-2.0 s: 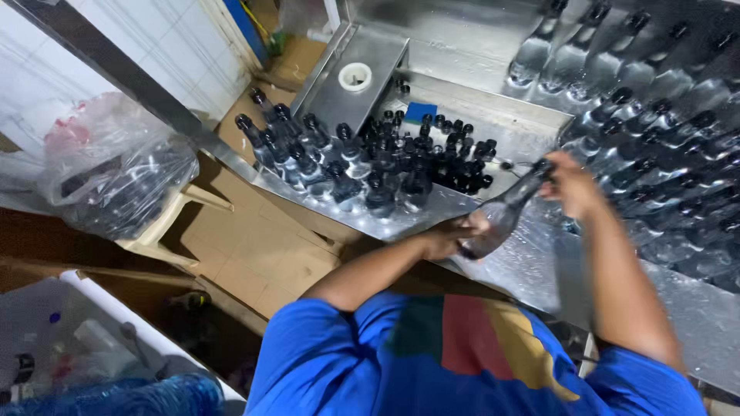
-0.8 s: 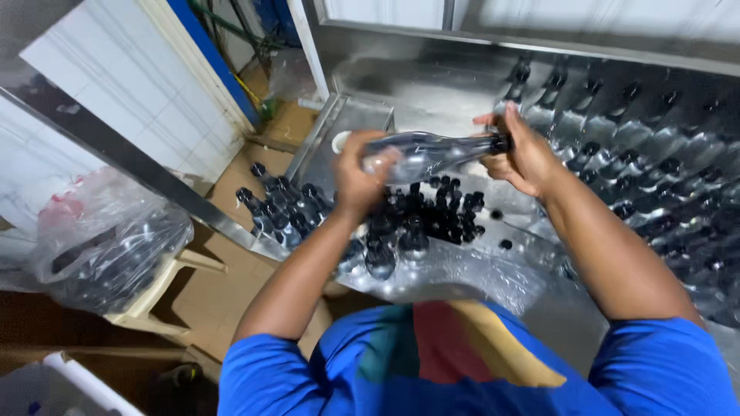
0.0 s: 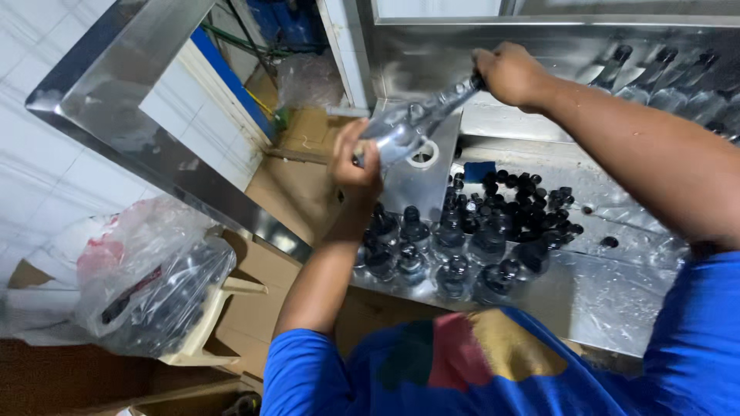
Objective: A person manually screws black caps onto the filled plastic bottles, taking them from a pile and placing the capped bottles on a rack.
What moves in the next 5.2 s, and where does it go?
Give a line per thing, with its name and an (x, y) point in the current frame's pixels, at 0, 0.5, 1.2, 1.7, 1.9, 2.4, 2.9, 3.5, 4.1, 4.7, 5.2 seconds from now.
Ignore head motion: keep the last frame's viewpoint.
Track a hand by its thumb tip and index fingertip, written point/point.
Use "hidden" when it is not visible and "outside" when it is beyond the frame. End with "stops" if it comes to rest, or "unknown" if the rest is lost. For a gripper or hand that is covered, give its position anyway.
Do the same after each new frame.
clear bottle with black cap: (414, 121) (400, 126) (409, 97) (424, 97) stops
clear bottle with black cap: (534, 254) (534, 254) (534, 254) (534, 254) (534, 254) (534, 254) (537, 265) (571, 241) (514, 171) (474, 163) (474, 163)
left hand: (370, 142)/(366, 119) (333, 141)/(337, 133) (406, 266)/(396, 235) (426, 284)/(401, 256) (429, 280)/(413, 257) (481, 255)/(480, 250) (477, 236)/(478, 230) (488, 196)/(487, 193) (450, 150)/(448, 154) (450, 189)/(435, 157) (458, 201)/(468, 194)
right hand: (477, 63)/(491, 93) (466, 72)/(478, 96) (388, 62)/(398, 53) unknown

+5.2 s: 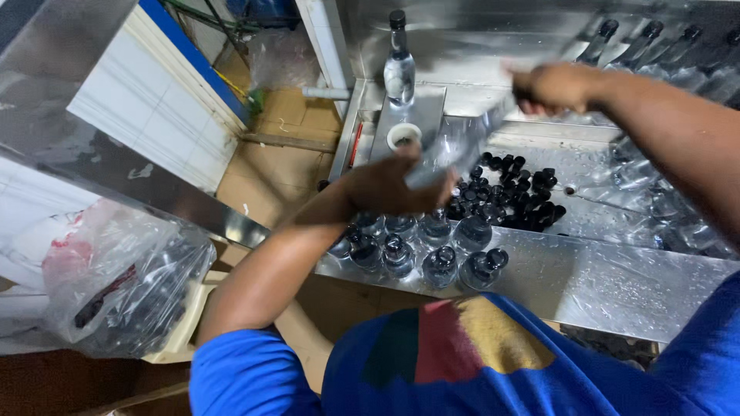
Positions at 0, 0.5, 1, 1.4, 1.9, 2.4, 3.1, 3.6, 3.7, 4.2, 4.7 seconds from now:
clear bottle with black cap: (457, 144) (434, 66) stops
clear bottle with black cap: (480, 269) (480, 269) (480, 269) (475, 306) (602, 268) (606, 266) (525, 160) (438, 165) (423, 152) (419, 158) (387, 96)
left hand: (442, 187)/(452, 180) (435, 257)/(438, 223) (456, 281)/(450, 273) (477, 315)/(481, 295) (630, 270)/(631, 210) (636, 258)/(593, 181) (472, 152)/(467, 153) (378, 146)/(380, 148) (361, 152)/(365, 154) (404, 207)/(425, 208) (446, 234)/(445, 194)
right hand: (517, 86)/(510, 94) (422, 27)/(437, 12) unknown

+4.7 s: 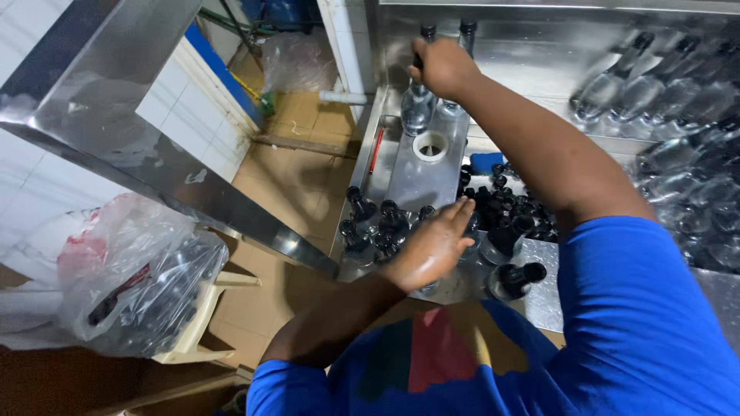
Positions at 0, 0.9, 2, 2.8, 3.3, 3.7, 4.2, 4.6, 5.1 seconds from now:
clear bottle with black cap: hidden hidden (511, 277) (618, 232) (570, 203) (558, 186) (485, 100) (471, 100) (457, 100)
left hand: (473, 243)/(474, 202) (467, 219)/(455, 228) (481, 257)/(476, 237) (571, 228)/(562, 212) (487, 183)/(498, 193) (535, 247)/(557, 236) (492, 260)/(462, 217) (482, 271)/(469, 260) (485, 286)/(483, 269)
right hand: (402, 68)/(415, 55) (526, 163)/(534, 164) (511, 269)/(501, 264) (732, 207)/(682, 190) (726, 215)/(695, 165) (603, 137)/(616, 154) (468, 59)/(479, 55) unknown

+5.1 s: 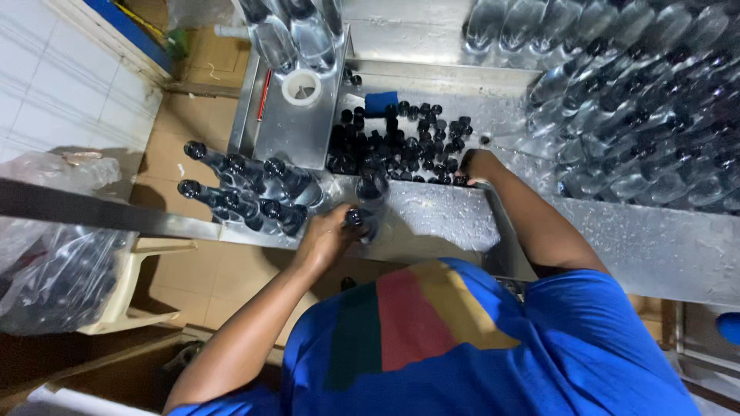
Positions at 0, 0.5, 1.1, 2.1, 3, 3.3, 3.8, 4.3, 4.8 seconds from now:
clear bottle with black cap: (361, 224) (438, 216) (451, 220) (329, 114) (267, 103) (260, 91) stops
clear bottle with black cap: (286, 217) (286, 217) (286, 217) (286, 217) (305, 218) (333, 226) (443, 220) (452, 223) (452, 196)
left hand: (366, 235)/(366, 218) (454, 213)/(449, 197) (427, 196)/(420, 199) (279, 143)/(260, 126) (322, 217)/(310, 190) (347, 236)/(346, 215) (458, 226)/(456, 181) (464, 219)/(447, 163) (387, 185)/(416, 186)
right hand: (448, 181)/(457, 174) (432, 207)/(425, 188) (498, 207)/(491, 206) (438, 37)/(441, 88) (225, 60)/(254, 15) (451, 143)/(466, 134) (488, 161)/(496, 149) (459, 203)/(447, 201) (524, 170)/(516, 169)

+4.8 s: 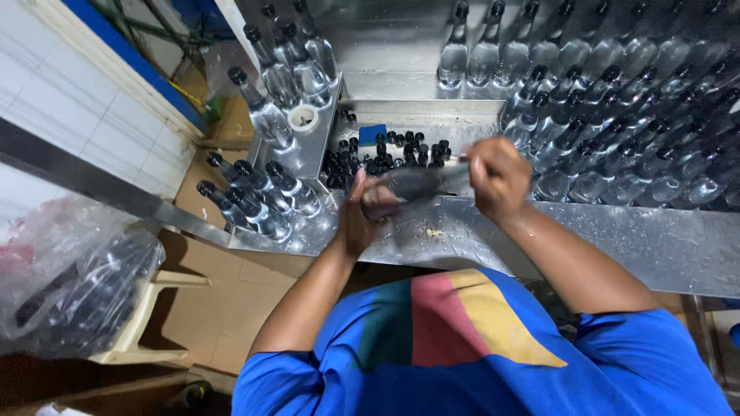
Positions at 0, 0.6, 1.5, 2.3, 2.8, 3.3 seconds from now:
clear bottle with black cap: (414, 185) (362, 152) (315, 128) (287, 110) stops
clear bottle with black cap: (297, 193) hidden hidden (301, 210) (370, 227) (410, 208)
left hand: (358, 176)/(385, 181) (310, 158)/(312, 150) (310, 167)/(290, 157) (300, 196)/(284, 185) (382, 225)/(373, 207) (426, 193)/(423, 184)
right hand: (466, 156)/(461, 157) (433, 98)/(420, 106) (332, 65)/(348, 79) (395, 155)/(402, 143) (444, 178)/(452, 175) (403, 186)/(404, 168)

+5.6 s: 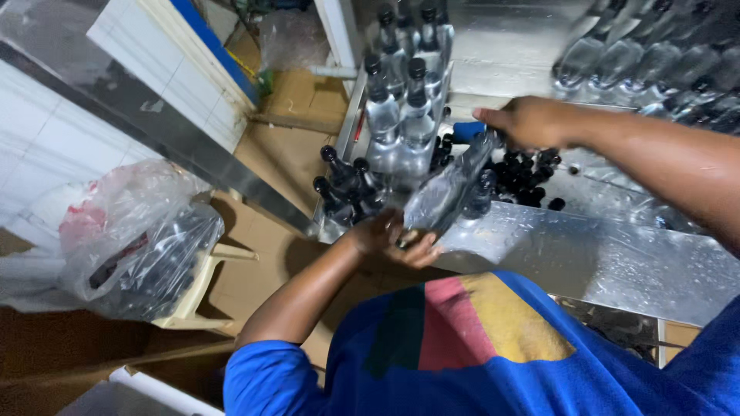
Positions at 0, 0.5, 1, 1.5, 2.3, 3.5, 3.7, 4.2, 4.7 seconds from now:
clear bottle with black cap: (445, 191) (380, 145) (374, 145) stops
clear bottle with black cap: (368, 208) (362, 222) (392, 233) (473, 251) (550, 242) (574, 200) (557, 205) (495, 185) (481, 226)
left hand: (425, 235)/(442, 240) (375, 229)/(347, 208) (404, 244)/(389, 231) (488, 272)/(480, 237) (588, 254)/(580, 219) (539, 189)/(542, 192) (556, 247)/(535, 190) (487, 235)/(497, 187) (478, 256)/(508, 250)
right hand: (486, 122)/(505, 144) (376, 140)/(378, 122) (454, 117)/(465, 120) (544, 209)/(540, 205) (544, 219)/(547, 214) (688, 188)/(670, 176) (620, 154)/(613, 160) (563, 162)/(561, 182) (522, 219)/(556, 232)

